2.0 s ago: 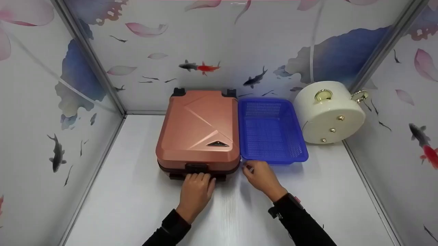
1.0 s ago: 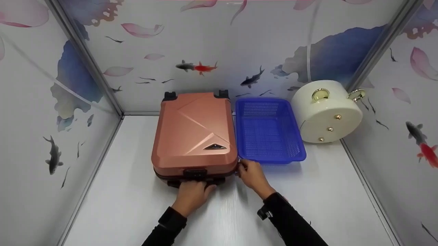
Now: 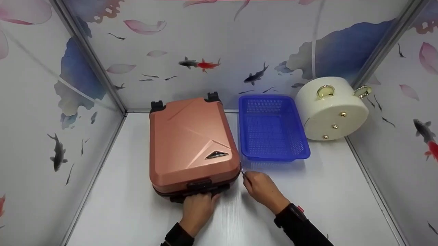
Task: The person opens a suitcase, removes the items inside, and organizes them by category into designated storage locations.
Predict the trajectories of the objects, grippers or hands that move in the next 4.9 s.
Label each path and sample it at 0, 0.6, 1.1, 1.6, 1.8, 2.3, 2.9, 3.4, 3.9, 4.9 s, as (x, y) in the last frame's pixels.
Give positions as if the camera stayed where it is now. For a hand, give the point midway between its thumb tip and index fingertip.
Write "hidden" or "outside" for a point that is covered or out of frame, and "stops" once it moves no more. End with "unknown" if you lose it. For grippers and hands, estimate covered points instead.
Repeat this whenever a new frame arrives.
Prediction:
left hand: (216, 202) (216, 201) (218, 198) (222, 193) (219, 193) (216, 194) (183, 203) (159, 199) (154, 166) (170, 160)
right hand: (249, 181) (230, 196) (238, 185) (225, 165) (214, 165) (215, 165) (215, 165) (215, 165) (217, 164) (220, 165)

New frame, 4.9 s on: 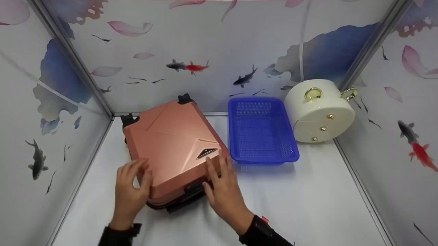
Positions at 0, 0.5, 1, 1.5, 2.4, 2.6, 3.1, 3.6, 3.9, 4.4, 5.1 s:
rose-gold hard-shell suitcase: (175, 152) (171, 152) (170, 149) (168, 147) (163, 146) stops
left hand: (156, 165) (162, 163) (163, 157) (138, 145) (201, 188) (211, 185) (203, 185) (157, 189) (123, 190) (127, 170) (147, 163)
right hand: (208, 170) (198, 170) (194, 164) (188, 172) (202, 151) (202, 151) (203, 151) (203, 151) (202, 151) (202, 151) (212, 146)

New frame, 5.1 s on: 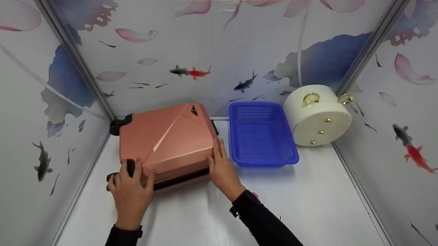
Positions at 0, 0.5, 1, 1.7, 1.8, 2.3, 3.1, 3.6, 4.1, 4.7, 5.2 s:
left hand: (152, 165) (148, 157) (165, 166) (145, 156) (151, 157) (143, 147) (143, 154) (144, 157) (145, 158) (145, 158) (146, 161)
right hand: (214, 148) (198, 166) (206, 155) (189, 167) (192, 161) (186, 167) (200, 153) (214, 161) (210, 184) (217, 176) (214, 187)

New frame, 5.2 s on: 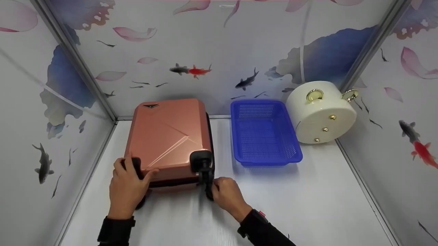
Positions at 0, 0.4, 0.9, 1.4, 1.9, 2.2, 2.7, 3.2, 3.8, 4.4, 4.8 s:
left hand: (147, 161) (148, 161) (148, 161) (147, 162) (148, 162) (163, 180) (176, 194) (154, 195) (139, 191) (130, 183) (129, 172)
right hand: (217, 187) (199, 195) (177, 191) (183, 168) (197, 154) (196, 154) (194, 155) (194, 157) (194, 158) (197, 156) (209, 150)

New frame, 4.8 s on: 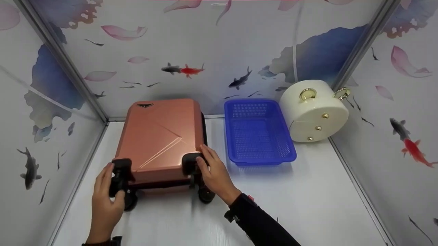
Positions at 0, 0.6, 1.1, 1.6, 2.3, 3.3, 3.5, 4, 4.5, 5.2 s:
rose-gold hard-shell suitcase: (162, 143) (163, 144) (175, 141) (181, 136) (181, 136) (180, 135) (180, 135) (179, 134) (178, 131) (150, 136)
left hand: (120, 175) (127, 163) (140, 158) (148, 151) (182, 161) (185, 160) (185, 159) (185, 158) (180, 153) (105, 140)
right hand: (203, 151) (210, 158) (222, 158) (227, 159) (227, 159) (224, 159) (224, 160) (223, 157) (223, 159) (221, 161)

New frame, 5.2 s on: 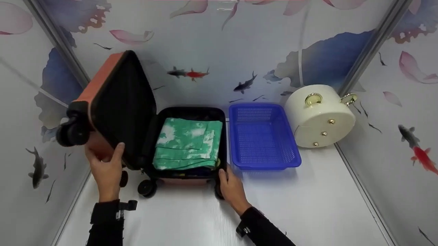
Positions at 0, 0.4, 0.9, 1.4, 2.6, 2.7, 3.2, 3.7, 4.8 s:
rose-gold hard-shell suitcase: (154, 139) (149, 141) (150, 145) (151, 145) (150, 147) (151, 148) (149, 155) stops
blue plastic basket: (263, 137) (263, 137) (263, 137) (263, 137) (262, 139) (263, 141) (267, 151) (267, 155) (267, 155)
folded green and white tie-dye cloth: (189, 143) (189, 143) (189, 143) (189, 143) (189, 143) (189, 143) (189, 143) (189, 143) (188, 158)
left hand: (110, 143) (98, 159) (112, 169) (119, 177) (191, 181) (191, 183) (191, 194) (191, 196) (172, 146)
right hand: (225, 166) (225, 166) (226, 166) (226, 174) (251, 171) (252, 173) (254, 185) (251, 189) (221, 151)

